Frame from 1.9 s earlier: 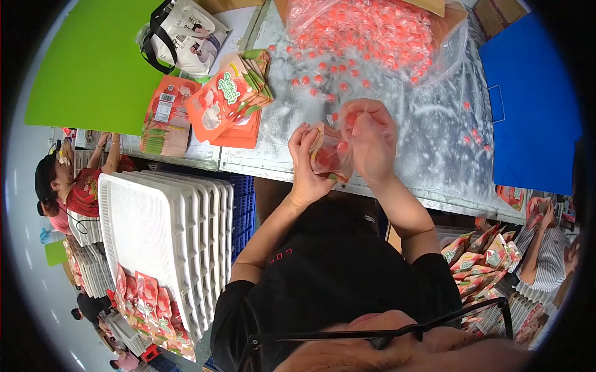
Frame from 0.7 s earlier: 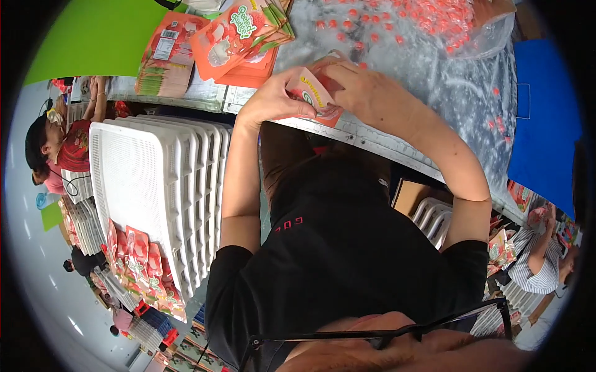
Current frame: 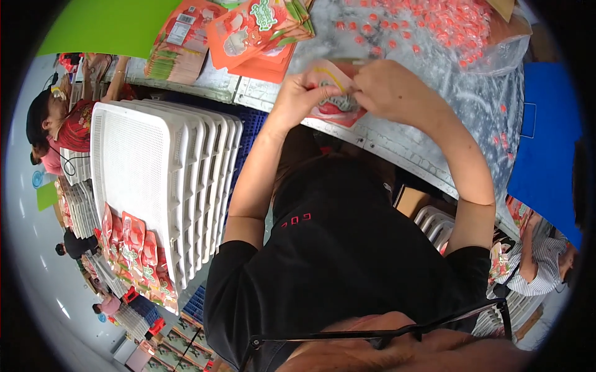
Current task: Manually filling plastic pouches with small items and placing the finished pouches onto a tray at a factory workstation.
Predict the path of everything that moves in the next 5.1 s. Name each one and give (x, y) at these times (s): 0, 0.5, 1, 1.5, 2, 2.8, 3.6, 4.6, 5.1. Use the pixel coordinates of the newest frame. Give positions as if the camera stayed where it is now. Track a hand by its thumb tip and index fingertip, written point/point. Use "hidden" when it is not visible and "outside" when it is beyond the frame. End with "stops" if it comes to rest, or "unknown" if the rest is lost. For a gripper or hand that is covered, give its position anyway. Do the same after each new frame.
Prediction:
red printed candy pouch: (333, 93) (341, 102) (346, 116) (345, 120) (343, 123) (341, 123) (347, 119) (351, 121) (307, 118)
left hand: (338, 91)/(339, 85) (330, 83)/(334, 79) (330, 88)/(335, 87) (339, 95)/(340, 86) (341, 99)/(339, 90) (330, 99)/(331, 90) (330, 93)/(334, 95) (341, 95)/(348, 96) (276, 94)/(291, 88)
right hand: (360, 99)/(364, 93) (363, 85)/(367, 65) (358, 95)/(354, 89) (358, 96)/(352, 90) (354, 100)/(348, 93) (361, 101)/(357, 97) (371, 100)/(368, 95) (365, 101)/(362, 94) (369, 85)/(359, 76)

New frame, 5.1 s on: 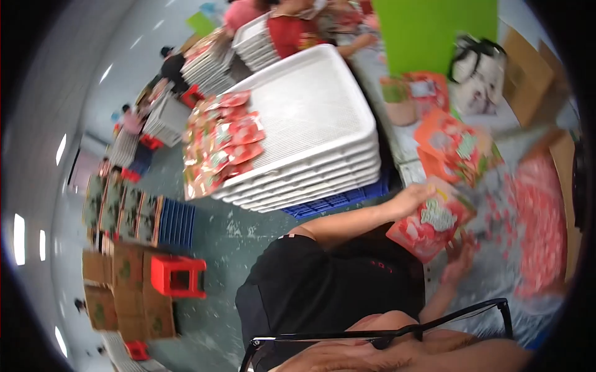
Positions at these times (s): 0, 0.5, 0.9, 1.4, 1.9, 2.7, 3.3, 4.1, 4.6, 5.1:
red printed candy pouch: (431, 220) (223, 127) (240, 101) (248, 111) stops
red printed candy pouch: (452, 144) (452, 144) (452, 144) (452, 134) (450, 134) (423, 197) (418, 235) (425, 222) (439, 222) (443, 225)
handful of wrapped red candies: hidden hidden hidden (505, 220) (501, 249) (496, 251) (496, 251) (492, 247) (480, 247) (482, 235)
left hand: (432, 190)/(439, 196) (216, 127)/(190, 132) (259, 102)/(239, 100) (480, 154)/(468, 140) (467, 163)/(462, 163) (447, 225)/(443, 225) (413, 257)/(456, 244) (423, 229)/(454, 211) (438, 237)/(468, 215) (443, 248)/(474, 220)
right hand: (469, 241)/(469, 231) (473, 237)/(471, 231) (470, 259)/(470, 255) (480, 210)/(493, 201) (483, 237)/(497, 230) (430, 240)/(436, 234) (421, 256)/(427, 246) (482, 236)/(492, 229) (474, 236)/(474, 236) (477, 224)/(477, 224)

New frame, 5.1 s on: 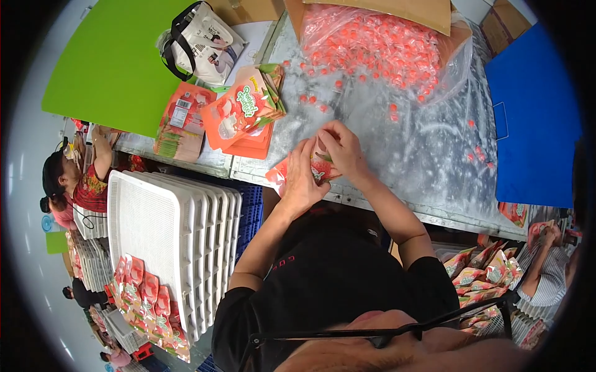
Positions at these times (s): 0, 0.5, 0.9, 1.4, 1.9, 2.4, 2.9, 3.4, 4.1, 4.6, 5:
red printed candy pouch: (307, 166) (311, 167) (321, 161) (293, 165) (287, 167) (285, 169) (289, 168) (297, 163) (277, 168) (282, 170) (281, 160)
handful of wrapped red candies: hidden hidden hidden hidden hidden (337, 107) (353, 118) (349, 123) (353, 137) (356, 152) (345, 160)
left hand: (325, 179)/(314, 137) (325, 180)/(309, 138) (324, 178)/(309, 137) (305, 176)/(272, 141) (299, 179)/(266, 146) (301, 181)/(267, 148) (305, 180)/(270, 146) (306, 178)/(277, 142) (292, 181)/(258, 150) (297, 183)/(262, 150) (296, 177)/(261, 143)
right hand: (320, 135)/(321, 134) (312, 141)/(310, 128) (334, 121)/(328, 110) (348, 112)/(353, 94) (340, 113)/(340, 100) (317, 115)/(314, 97) (361, 121)/(360, 104) (335, 135)/(333, 120) (354, 157)/(360, 113) (347, 174)/(340, 146) (336, 178)/(327, 159)

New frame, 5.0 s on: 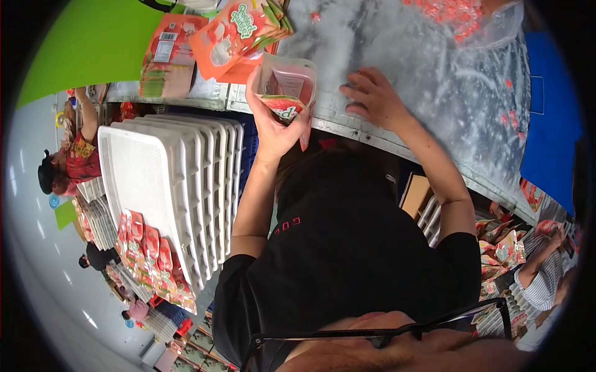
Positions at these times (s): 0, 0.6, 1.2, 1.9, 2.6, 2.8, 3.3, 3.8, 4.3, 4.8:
red printed candy pouch: (284, 91) (329, 94) (335, 85) (320, 89) (298, 98) (287, 99) (288, 97) (332, 78) (338, 66) (328, 78)
handful of wrapped red candies: (363, 93) (362, 68) (338, 88) hidden hidden hidden hidden hidden hidden hidden
handful of wrapped red candies: hidden hidden hidden (426, 16) (376, 65) (375, 67) (352, 80) (376, 43) (343, 60) hidden
left hand: (304, 111)/(258, 71) (335, 115)/(318, 67) (355, 106)/(318, 58) (333, 110)/(296, 64) (321, 114)/(271, 75) (313, 113)/(259, 78) (312, 109)/(259, 74) (344, 101)/(308, 49) (354, 86)/(311, 37) (324, 109)/(311, 41)
right hand: (351, 112)/(342, 90) (353, 56)/(352, 45) (351, 88)/(338, 58) (408, 15)/(419, 4) (391, 75)/(396, 50) (364, 86)/(369, 53) (337, 88)/(336, 77) (380, 23)/(369, 26) (359, 41)/(338, 35) (354, 101)/(347, 93)

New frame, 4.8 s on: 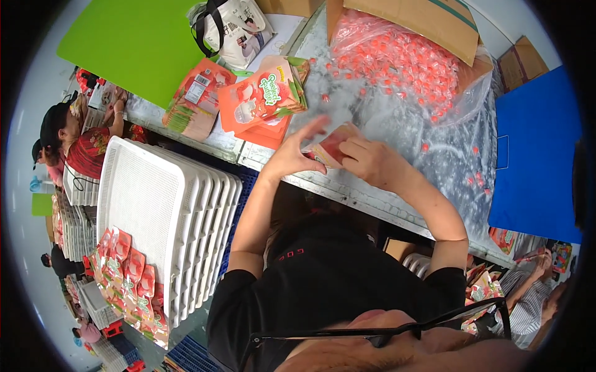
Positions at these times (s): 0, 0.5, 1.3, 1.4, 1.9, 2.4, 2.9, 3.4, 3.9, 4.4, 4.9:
red printed candy pouch: (333, 148) (327, 157) (323, 149) (329, 157) (333, 164) (335, 170) (315, 174) (226, 185) (145, 288) (148, 278) (145, 278)
left hand: (326, 173)/(325, 117) (331, 166)/(339, 150) (294, 133)/(304, 131) (301, 139)/(310, 135) (323, 165)/(325, 152) (327, 154)/(333, 146) (297, 152)/(308, 147) (193, 174)/(198, 161) (130, 299)/(119, 309) (156, 259)/(141, 260) (284, 105)/(266, 104)
right hand: (351, 167)/(347, 161) (343, 169)/(343, 168) (345, 175)/(343, 171) (347, 174)/(343, 172) (351, 157)/(349, 149) (349, 148)/(348, 143) (340, 135)/(335, 133) (286, 120)/(278, 121) (344, 130)/(339, 134) (350, 134)/(348, 140) (343, 140)/(340, 141)

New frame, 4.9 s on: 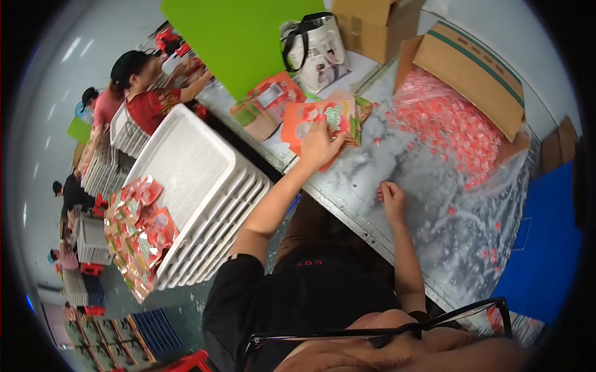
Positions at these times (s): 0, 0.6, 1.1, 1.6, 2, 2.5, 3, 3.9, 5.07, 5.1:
red printed candy pouch: (321, 119) (327, 131) (334, 165) (366, 198) (351, 186) (335, 182) (336, 182) (335, 183) (342, 185) (343, 187)
red printed candy pouch: hidden hidden (327, 151) (355, 153) stops
handful of wrapped red candies: hidden hidden hidden hidden hidden (407, 134) (424, 190) (417, 201) (410, 197) (410, 197)
left hand: (343, 135)/(328, 129) (344, 151)/(337, 149) (357, 178)/(349, 180) (374, 200)/(382, 178) (345, 205)/(360, 172) (335, 187)/(343, 173) (339, 184)/(346, 173) (337, 188)/(345, 168) (342, 197)/(347, 168) (344, 199)/(348, 167)
right hand: (383, 184)/(380, 185) (377, 184)/(379, 175) (354, 198)/(354, 188) (359, 212)/(357, 203) (373, 190)/(374, 168) (391, 140)/(396, 125) (441, 198)/(446, 182) (421, 194)/(429, 181) (398, 208)/(404, 191) (396, 209)/(402, 192)

